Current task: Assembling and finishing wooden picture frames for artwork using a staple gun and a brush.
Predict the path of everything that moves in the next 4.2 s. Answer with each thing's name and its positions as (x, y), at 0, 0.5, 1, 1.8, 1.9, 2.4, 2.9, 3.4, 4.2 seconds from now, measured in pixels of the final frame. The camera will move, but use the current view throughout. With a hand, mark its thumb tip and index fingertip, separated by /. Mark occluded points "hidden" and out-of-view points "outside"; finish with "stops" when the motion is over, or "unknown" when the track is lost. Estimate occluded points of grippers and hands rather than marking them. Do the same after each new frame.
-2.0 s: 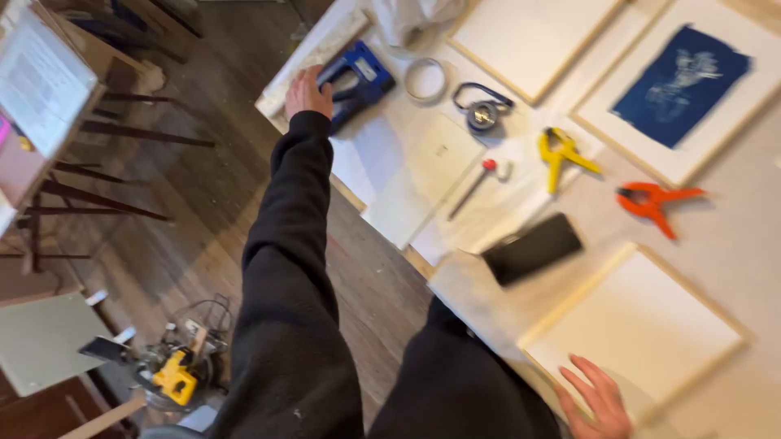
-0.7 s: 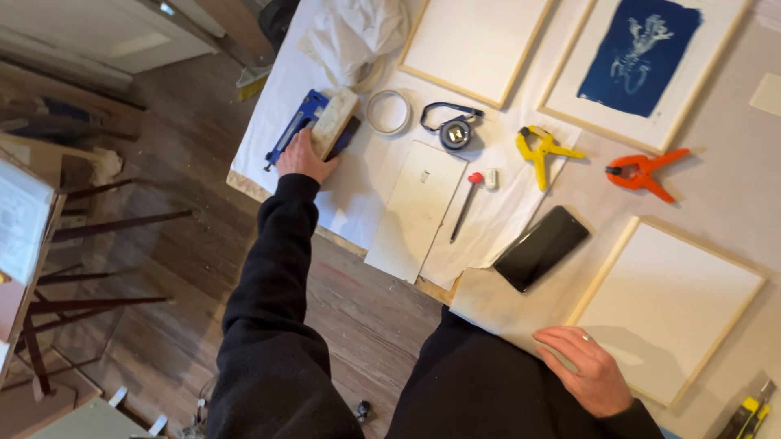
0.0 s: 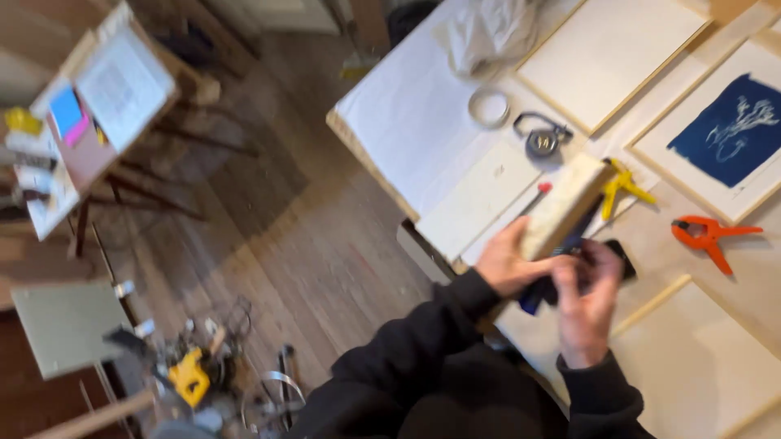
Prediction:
blue staple gun: (559, 259) (586, 326) outside outside outside outside outside outside outside
worn wooden block: (559, 217) (604, 386) outside (573, 337) (578, 328) stops
black smartphone: (614, 262) (614, 262) (614, 262) (614, 262) (614, 262) (614, 262) (599, 314) (620, 344) outside
left hand: (570, 265)/(548, 228) (644, 423)/(613, 360) outside (567, 355)/(570, 317) (577, 343)/(579, 304) (589, 331)/(585, 295) (570, 295)/(562, 256) (582, 305)/(567, 253) (433, 396)/(431, 376)
right hand: (564, 261)/(589, 244) (585, 389)/(635, 374) outside outside outside outside outside outside outside

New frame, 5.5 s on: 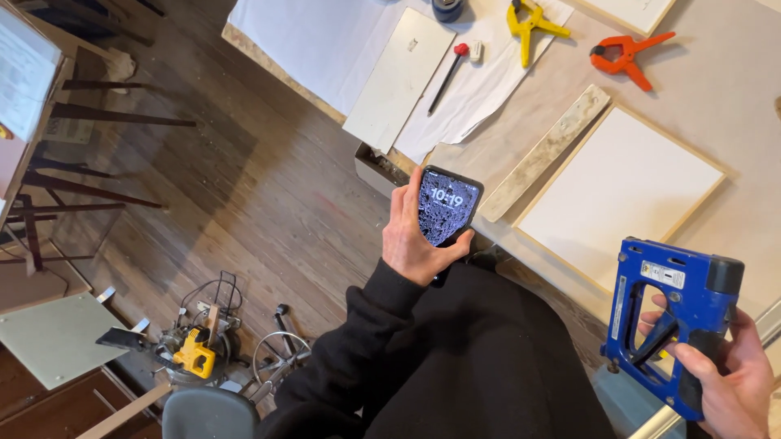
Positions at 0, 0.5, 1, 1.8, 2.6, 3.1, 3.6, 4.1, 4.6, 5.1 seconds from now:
blue staple gun: (669, 324) (660, 346) (654, 369) (657, 354) (633, 160) (618, 141) (616, 137) (611, 136) (605, 140) (604, 140)
worn wooden block: (545, 152) (545, 152) (545, 152) (545, 152) (535, 126) (535, 122) (554, 122) stops
black smartphone: (443, 219) (409, 266) (378, 268) hidden hidden hidden hidden hidden hidden hidden
left hand: (468, 232)/(416, 168) (414, 276)/(419, 254) (411, 264)/(414, 278) (448, 275)/(430, 258) (522, 162)/(514, 128) (529, 147)/(527, 115) (556, 141)/(549, 110) stops
right hand: (680, 349)/(713, 301) (666, 374)/(706, 326) (658, 401)/(700, 358) (645, 389)/(700, 341) (636, 179)/(641, 149) (627, 161)/(627, 128) (627, 155)/(624, 122) (622, 151)/(620, 121) (616, 158)/(625, 142) (618, 159)/(625, 144)

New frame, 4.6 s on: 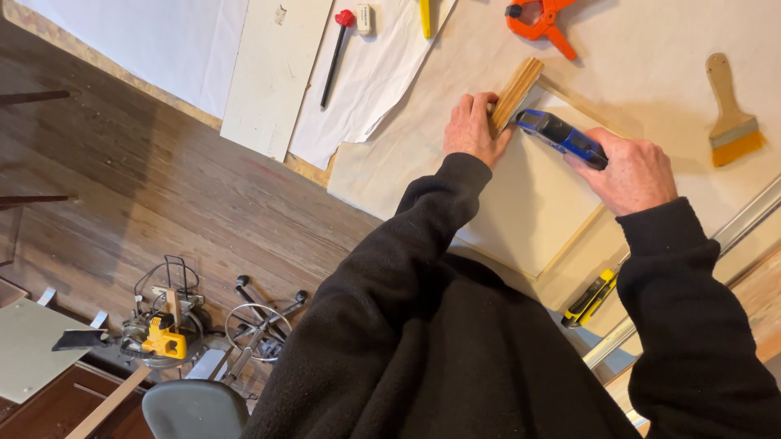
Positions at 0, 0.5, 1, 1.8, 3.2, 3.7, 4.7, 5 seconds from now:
blue staple gun: (561, 138) (560, 138) (559, 136) (559, 134) (496, 236) (495, 232) (495, 237) (492, 238)
worn wooden block: (500, 115) (504, 113) (505, 113) (505, 112) (478, 158) stops
left hand: (509, 129)/(495, 100) (510, 129)/(496, 100) (507, 132)/(497, 102) (506, 132)/(497, 103) (458, 218)/(450, 175) stops
right hand: (574, 161)/(583, 140) (575, 164)/(583, 144) (569, 161)/(582, 148) (562, 157)/(582, 148) (507, 256)/(515, 241) (505, 253)/(512, 237) (507, 257)/(514, 243) (500, 253)/(513, 245)

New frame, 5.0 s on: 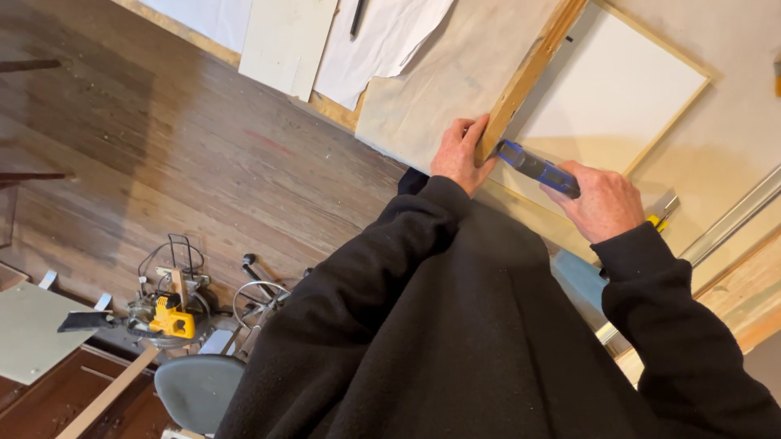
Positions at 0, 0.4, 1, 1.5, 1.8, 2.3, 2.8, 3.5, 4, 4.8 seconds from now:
blue staple gun: (538, 169) (535, 170) (536, 170) (771, 134) (740, 119) outside outside outside outside (733, 123)
worn wooden block: (527, 78) (530, 73) (540, 62) (527, 74) (522, 74) (460, 130) (507, 209) (618, 47) (630, 71) (475, 55)
wooden picture frame with white backing: (592, 112) (592, 112) (592, 112) (592, 112) (592, 112) (592, 112) (574, 128) (568, 134) (537, 131) (553, 122)
left hand: (493, 159)/(486, 117) (493, 160)/(484, 119) (496, 162)/(484, 116) (494, 146)/(486, 115) (500, 140)/(486, 102) (466, 171)/(452, 131) (529, 246)/(512, 234) (562, 100)/(577, 47) (579, 99)/(590, 63) (467, 88)/(455, 59)
right hand: (547, 187)/(558, 179) (541, 184)/(565, 193) (546, 187)/(561, 184) (759, 139)/(767, 157) (734, 128)/(745, 144) outside (638, 64)/(646, 47) (559, 235)/(545, 211) (517, 208)/(488, 207) (718, 144)/(742, 151)

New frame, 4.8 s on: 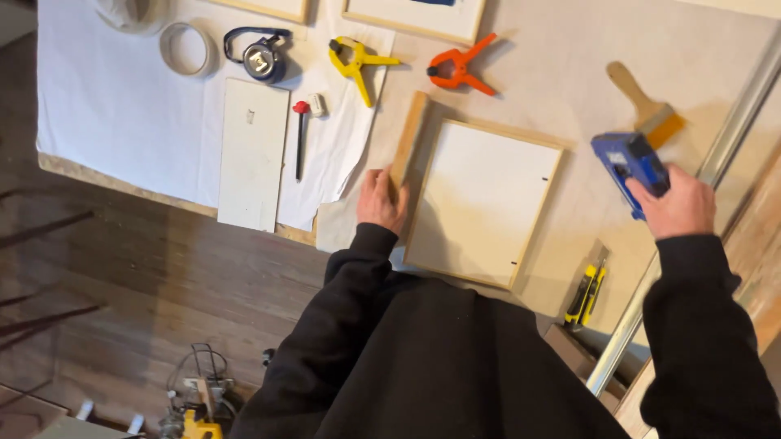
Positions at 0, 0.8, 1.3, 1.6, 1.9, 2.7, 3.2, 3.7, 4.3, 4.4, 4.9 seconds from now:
blue staple gun: (631, 171) (472, 156) (533, 160) (519, 159) (485, 160) (472, 151) (476, 156) (457, 230) (476, 234) (489, 234) (487, 236)
worn wooden block: (404, 159) (423, 148) (429, 154) (426, 154) (426, 151) (429, 141) (433, 145) (424, 156) (426, 153) (428, 150) (428, 158)
left hand: (405, 186)/(389, 165) (436, 165)/(411, 143) (442, 169)/(421, 141) (446, 162)/(421, 141) (440, 171)/(417, 146) (441, 154)/(419, 141) (441, 154)/(420, 141) (416, 232)/(401, 192) (419, 232)/(409, 191) (423, 234)/(412, 189) (434, 231)/(403, 189)
right hand: (632, 185)/(655, 186) (493, 172)/(486, 150) (493, 154)/(490, 141) (501, 169)/(493, 153) (503, 183)/(503, 162) (489, 167)/(504, 157) (490, 170)/(509, 154) (477, 245)/(478, 230) (483, 236)/(476, 233) (482, 228)/(477, 233) (480, 230)/(475, 231)

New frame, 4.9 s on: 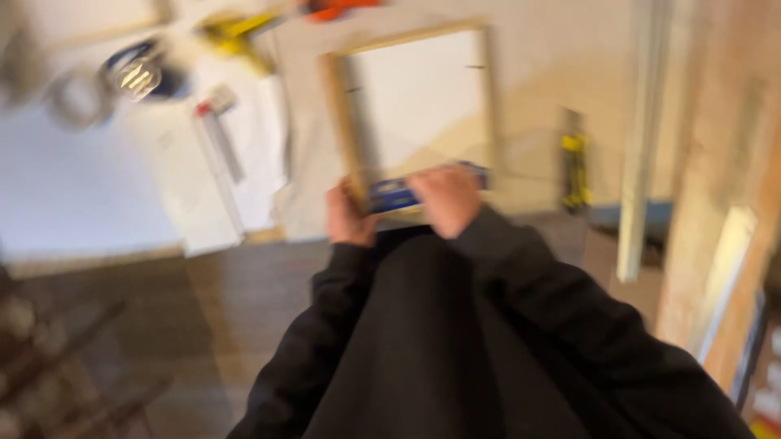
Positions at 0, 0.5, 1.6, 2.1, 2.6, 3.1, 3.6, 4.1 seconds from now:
blue staple gun: (421, 189) (396, 196) (404, 193) (407, 191) (400, 192) (402, 191) (541, 77) (543, 71)
left hand: (378, 205)/(340, 177) (374, 207)/(344, 181) (378, 206)/(347, 181) (383, 204)/(347, 179) (383, 204)/(350, 179) (381, 202)/(349, 179) (365, 196)/(344, 181) (363, 184)/(340, 163)
right hand: (419, 186)/(416, 189) (421, 201)/(420, 183) (428, 200)/(428, 183) (431, 198)/(431, 182) (422, 201)/(432, 186) (423, 196)/(437, 181) (535, 81)/(541, 86) (538, 76)/(540, 82)

